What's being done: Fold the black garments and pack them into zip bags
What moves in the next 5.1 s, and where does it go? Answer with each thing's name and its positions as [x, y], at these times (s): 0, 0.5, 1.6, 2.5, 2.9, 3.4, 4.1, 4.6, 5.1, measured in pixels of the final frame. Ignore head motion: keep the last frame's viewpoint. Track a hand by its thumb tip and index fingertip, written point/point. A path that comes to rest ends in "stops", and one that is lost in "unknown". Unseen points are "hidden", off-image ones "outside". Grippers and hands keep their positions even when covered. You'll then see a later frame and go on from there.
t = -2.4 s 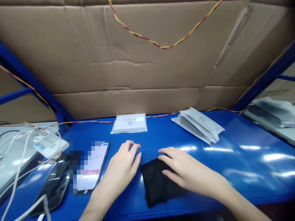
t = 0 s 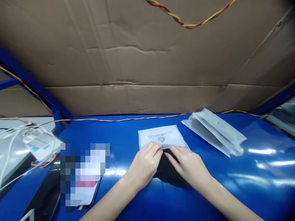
black garment: [169, 169] [177, 164] [173, 159] [169, 156] [167, 159] [170, 160] hidden hidden hidden
frosted zip bag with logo: [162, 138] [162, 137] [165, 136] [162, 138] [164, 142] [164, 143] stops
left hand: [160, 155]/[166, 153] [163, 159]/[166, 148] [167, 166]/[167, 147] [160, 155]/[166, 149] [158, 154]/[162, 157] [158, 162]/[162, 141] [150, 152]/[161, 140] [149, 154]/[160, 140] [159, 165]/[156, 136]
right hand: [170, 154]/[168, 154] [184, 156]/[176, 148] [180, 148]/[181, 149] [178, 159]/[168, 142] [178, 159]/[167, 150] [185, 164]/[185, 157] [181, 148]/[179, 150] [167, 160]/[170, 147] [170, 152]/[170, 145]

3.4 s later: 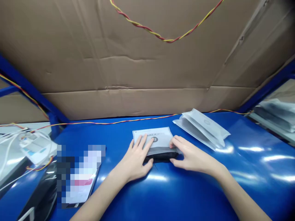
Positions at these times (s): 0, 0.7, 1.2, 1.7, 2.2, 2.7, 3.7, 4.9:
frosted zip bag with logo: [154, 141] [155, 142] [154, 142] [156, 141] [159, 140] [160, 138] [153, 135] [158, 125]
left hand: [151, 159]/[154, 139] [143, 151]/[154, 139] [143, 152]/[152, 139] [151, 162]/[148, 135] [141, 151]/[138, 162] [145, 153]/[142, 162] [146, 147]/[144, 149] [178, 195]/[171, 193]
right hand: [174, 158]/[173, 152] [172, 146]/[170, 147] [158, 157]/[161, 144] [162, 149]/[162, 143] [152, 164]/[150, 160] [157, 158]/[156, 163] [164, 151]/[160, 142] [162, 147]/[158, 138]

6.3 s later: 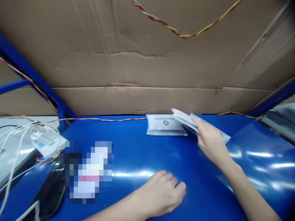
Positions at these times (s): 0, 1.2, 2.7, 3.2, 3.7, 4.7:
frosted zip bag with logo: [191, 123] [157, 140] [142, 149] [142, 149] [141, 147] [176, 135]
left hand: [184, 194]/[176, 192] [159, 151]/[163, 147] [168, 168]/[166, 168] [161, 168]/[164, 170] [162, 162]/[163, 163] [150, 139]/[151, 137]
right hand: [199, 133]/[192, 119] [183, 146]/[177, 143] [171, 171]/[175, 172] [167, 167]/[174, 170] [171, 160]/[172, 166] [210, 131]/[208, 134]

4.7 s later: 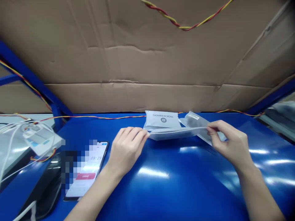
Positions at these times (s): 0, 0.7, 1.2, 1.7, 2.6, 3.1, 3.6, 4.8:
frosted zip bag with logo: [174, 133] [170, 140] [166, 146] [165, 135] [156, 125] stops
black garment: hidden [171, 138] [174, 152] [176, 157] [149, 184] [158, 196] [154, 183] [166, 199]
left hand: [147, 137]/[148, 135] [152, 141]/[150, 140] [167, 163]/[167, 169] [152, 148]/[152, 136] [142, 132]/[138, 122] [134, 164]/[135, 154] [143, 210]/[146, 198] unknown
right hand: [209, 129]/[206, 132] [190, 144]/[190, 141] [181, 148]/[174, 146] [189, 161]/[177, 150] [160, 200]/[150, 181] [165, 179]/[170, 185] [173, 200]/[160, 184] [225, 187]/[219, 180]

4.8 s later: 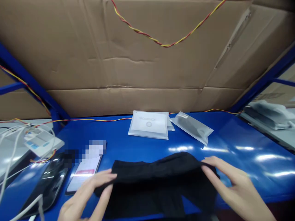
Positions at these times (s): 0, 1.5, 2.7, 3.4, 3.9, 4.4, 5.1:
frosted zip bag with barcode label: [193, 127] [156, 136] [153, 130] [153, 138] [152, 137] [152, 130] [159, 131]
black garment: [157, 183] [150, 168] stops
black garment: hidden hidden [152, 130] [153, 147] [157, 150] [155, 144] [156, 149]
right hand: [204, 169]/[200, 164] [169, 143]/[166, 141] [178, 133]/[174, 130] [167, 151]/[163, 147] [160, 152]/[159, 145] [168, 150]/[160, 145] [166, 156]/[157, 156]

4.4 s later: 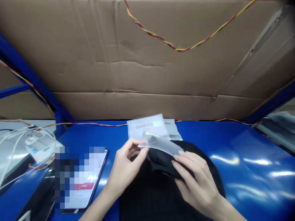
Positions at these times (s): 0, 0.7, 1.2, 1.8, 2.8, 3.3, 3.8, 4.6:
frosted zip bag with barcode label: [161, 145] [169, 145] [168, 128] [155, 116] [156, 129] stops
black garment: [165, 162] [165, 168] [165, 168] [161, 188] [161, 183] [161, 181] [164, 181] [189, 187]
left hand: [146, 149]/[145, 147] [146, 139]/[146, 134] [147, 117]/[147, 110] [138, 118]/[141, 114] unknown
right hand: [181, 171]/[172, 164] [178, 179]/[167, 177] [179, 184]/[173, 188] [178, 207]/[166, 200] [193, 147]/[186, 141] [182, 171]/[162, 163] [188, 175]/[165, 172] [276, 151]/[265, 154]

